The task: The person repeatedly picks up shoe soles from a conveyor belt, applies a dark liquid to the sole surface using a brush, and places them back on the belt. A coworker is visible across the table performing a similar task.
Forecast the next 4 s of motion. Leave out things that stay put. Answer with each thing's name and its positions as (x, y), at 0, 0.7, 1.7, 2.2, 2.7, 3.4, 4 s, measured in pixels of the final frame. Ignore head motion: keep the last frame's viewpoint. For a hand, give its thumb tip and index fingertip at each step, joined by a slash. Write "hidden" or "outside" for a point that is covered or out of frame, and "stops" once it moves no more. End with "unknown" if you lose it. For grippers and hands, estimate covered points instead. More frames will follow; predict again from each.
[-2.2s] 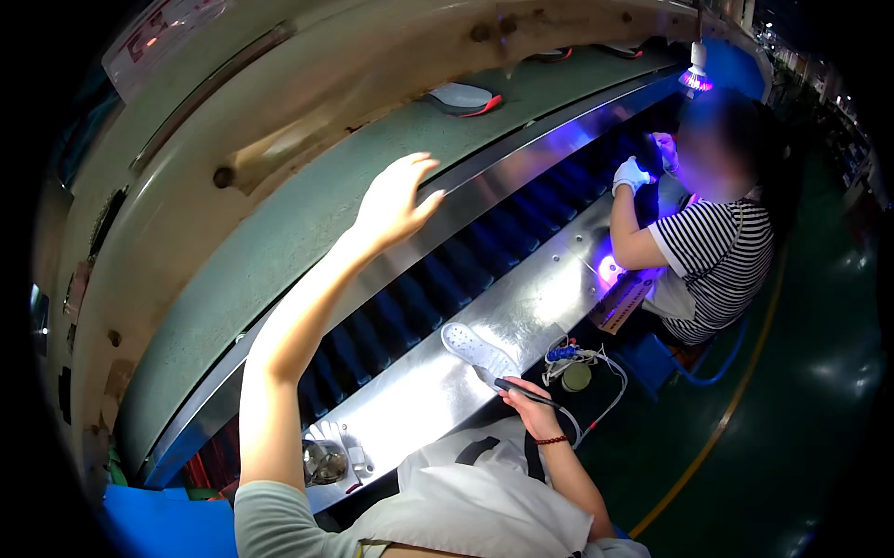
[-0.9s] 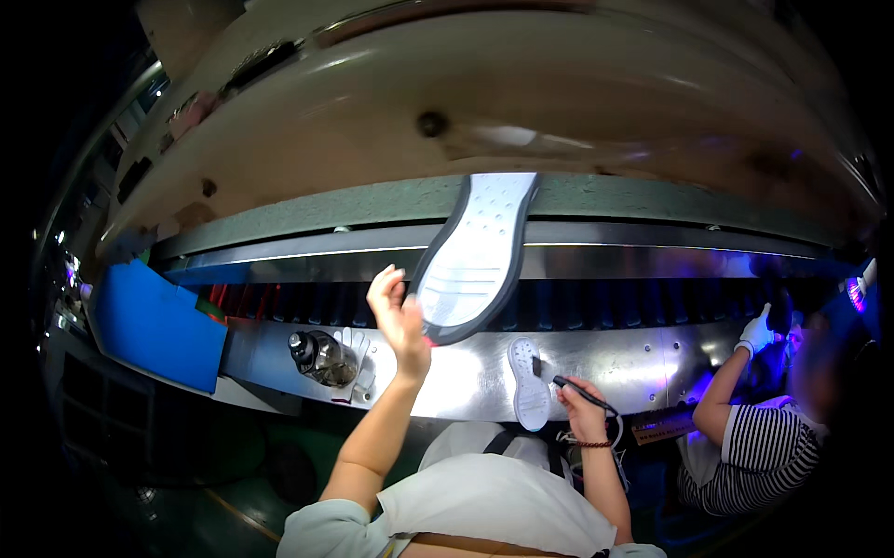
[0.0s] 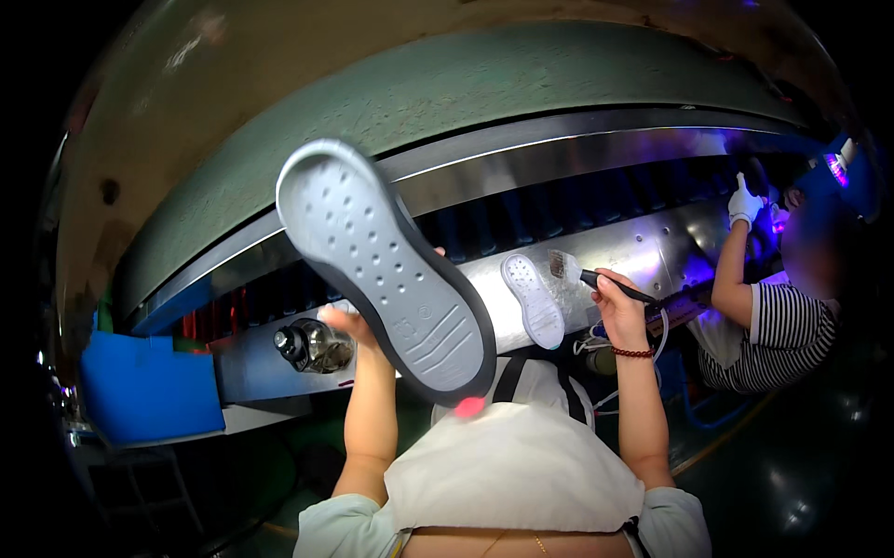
black-handled glue brush with hose: (595, 279) (475, 231) (493, 281) (517, 257) (523, 303) (558, 294) (520, 324)
grey shoe sole with black rim and red tip: (387, 272) (437, 296) (462, 297) (437, 258) (392, 217) (398, 218) (419, 182)
left hand: (325, 319)/(406, 242) (373, 282)/(440, 246) (384, 263)/(455, 229) (354, 251)/(435, 193) (307, 239)/(374, 161) (297, 222)/(362, 157) (384, 271)/(425, 228)
right hand: (602, 280)/(598, 270) (481, 233)/(471, 221) (494, 292)/(482, 274) (515, 274)/(504, 255) (529, 316)/(514, 301) (568, 306)/(553, 290) (526, 330)/(517, 312)

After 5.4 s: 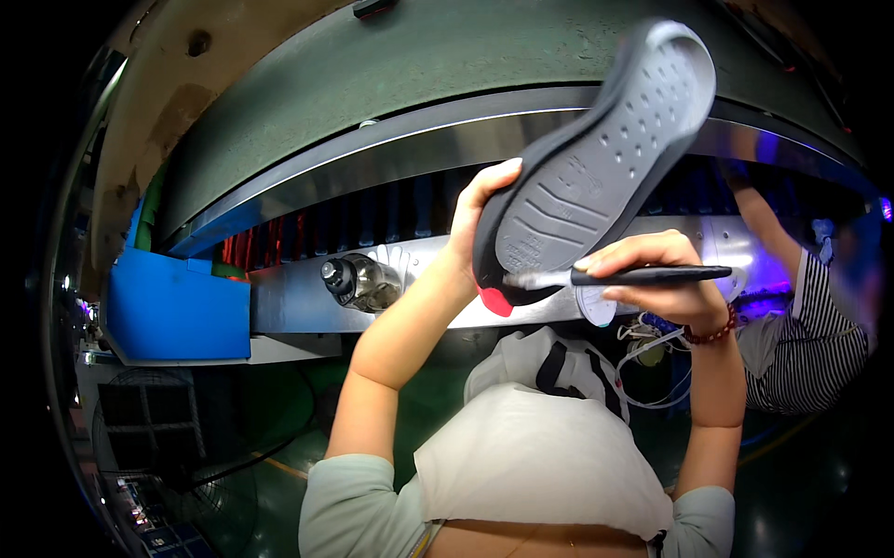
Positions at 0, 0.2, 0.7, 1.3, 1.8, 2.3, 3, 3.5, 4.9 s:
black-handled glue brush with hose: (601, 278) (613, 315) (642, 316) (628, 267) (622, 203) (626, 228) (607, 282) (641, 290) (628, 322)
grey shoe sole with black rim and red tip: (598, 170) (603, 224) (589, 264) (552, 229) (580, 272) (568, 258) (525, 177) (499, 161) (599, 246)
left hand: (507, 163)/(557, 167) (537, 195)/(572, 211) (533, 223)/(560, 236) (507, 210)/(575, 216) (522, 224)/(586, 234) (500, 218)/(577, 222) (438, 167)/(508, 131) (405, 155)/(470, 105) (549, 221)/(588, 229)
right hand: (606, 292)/(595, 273) (617, 330)/(604, 315) (649, 328)/(632, 319) (633, 279)/(628, 257) (615, 207)/(615, 193) (628, 235)/(625, 218) (607, 297)/(601, 276) (634, 311)/(633, 288) (627, 340)/(617, 329)

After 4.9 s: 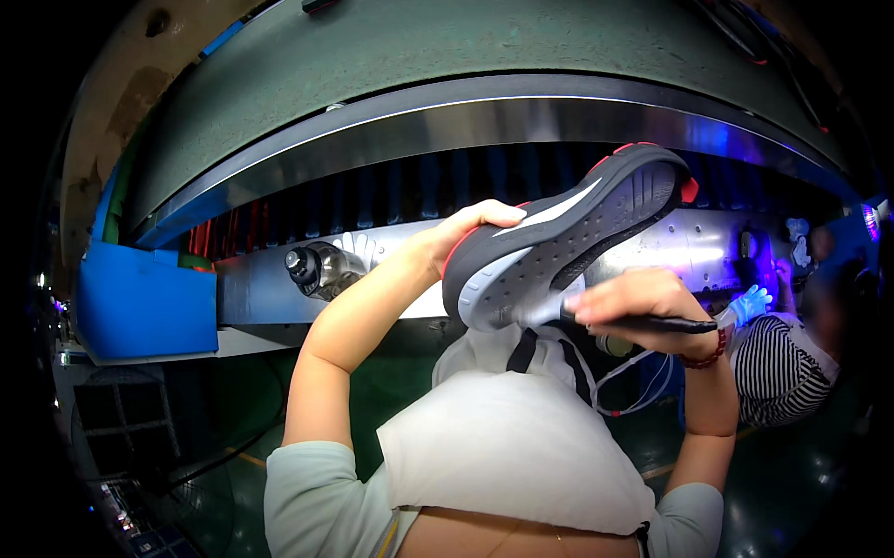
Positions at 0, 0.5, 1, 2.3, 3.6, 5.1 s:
black-handled glue brush with hose: (594, 315) (594, 345) (613, 304) (624, 259) (656, 330) (641, 307)
grey shoe sole with black rim and red tip: (566, 237) (541, 239) hidden hidden (607, 37) (607, 37)
left hand: (516, 212)/(555, 220) (477, 200)/(519, 211) unknown
right hand: (593, 333)/(582, 322) (603, 345)/(584, 344) (613, 319)/(606, 305) (624, 260)/(617, 247) (653, 336)/(658, 326) (632, 299)/(634, 291)

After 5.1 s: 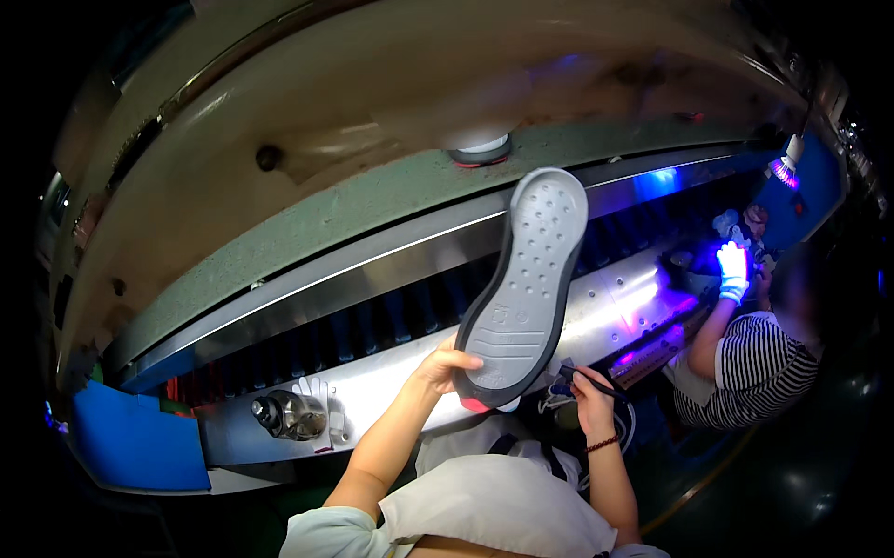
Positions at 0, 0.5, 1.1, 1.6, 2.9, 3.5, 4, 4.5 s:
black-handled glue brush with hose: (587, 381) (557, 363) (414, 335) (411, 470) (526, 439) (521, 435) (480, 423) (452, 457)
grey shoe sole with black rim and red tip: (524, 289) (403, 360) (402, 388) (372, 394) (411, 374) (389, 356) (404, 321) (393, 317)
left hand: (475, 365)/(495, 328) (341, 334)/(428, 311) (331, 366)/(394, 338) (318, 370)/(372, 354) (331, 382)/(379, 317) (306, 366)/(352, 299) (342, 410)/(416, 351) (339, 384)/(378, 349)
right hand: (574, 378)/(576, 369) (557, 365)/(556, 354) (415, 338)/(410, 323) (409, 475)/(402, 464) (536, 436)/(523, 427) (529, 445)/(518, 436) (491, 431)/(484, 416) (465, 460)/(455, 446)

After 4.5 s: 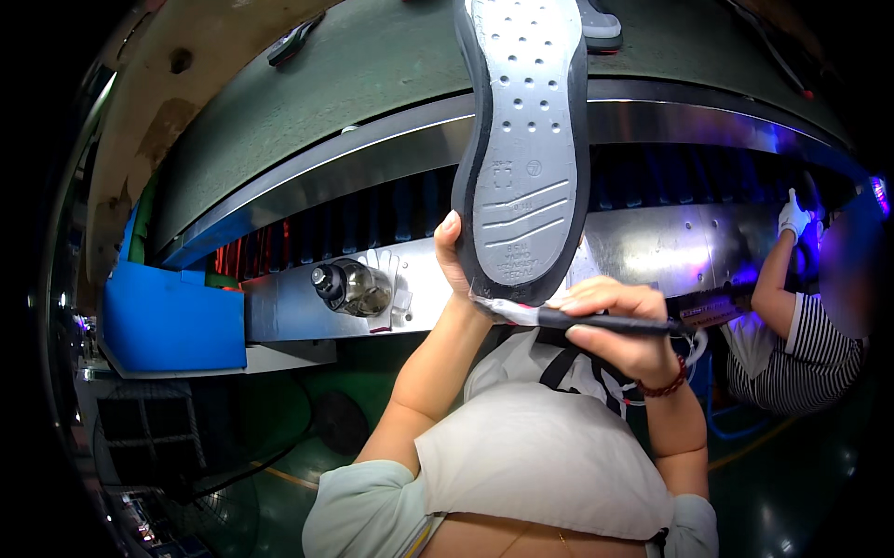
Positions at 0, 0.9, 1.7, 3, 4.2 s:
black-handled glue brush with hose: (566, 319) (576, 296) (633, 300) (594, 355) (630, 279)
grey shoe sole with black rim and red tip: (524, 146) (578, 148) (595, 271) (546, 253) (504, 169)
left hand: (443, 215)/(497, 182) (456, 191)/(521, 170) (539, 233)/(565, 252) (481, 217)/(556, 215) (411, 164)/(507, 112)
right hand: (579, 326)/(573, 305) (586, 315)/(577, 297) (636, 325)/(622, 315) (580, 346)/(577, 329) (629, 314)/(620, 291)

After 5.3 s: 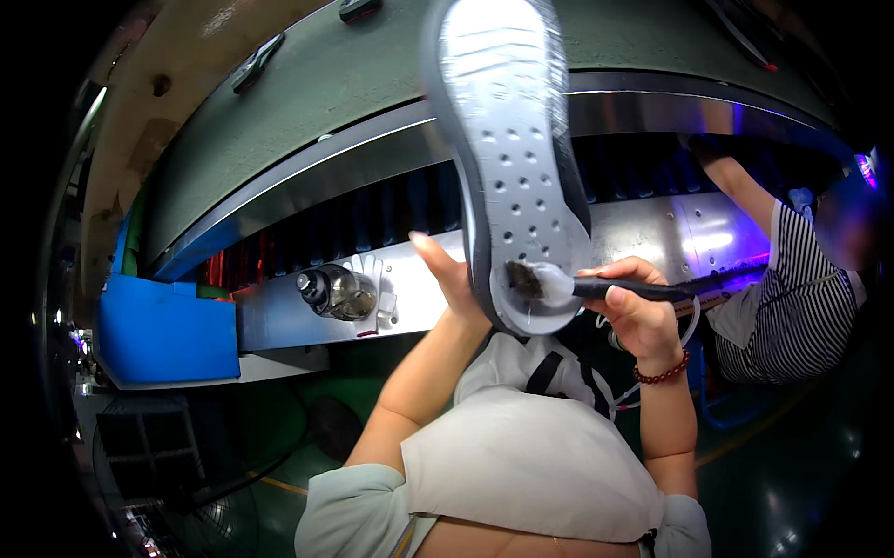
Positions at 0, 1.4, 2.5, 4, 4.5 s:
black-handled glue brush with hose: (598, 287) (616, 346) (663, 293) (684, 335) (684, 353)
grey shoe sole with black rim and red tip: (511, 160) (544, 275) (535, 262) (689, 27) (689, 27)
left hand: (412, 222)/(498, 191) (504, 249)/(519, 261) (444, 257)/(461, 261) (656, 20)/(690, 41) (759, 69)/(747, 43)
right hand: (606, 302)/(598, 283) (621, 351)/(610, 346) (650, 310)/(644, 295) (696, 342)/(690, 331) (679, 360)/(683, 347)

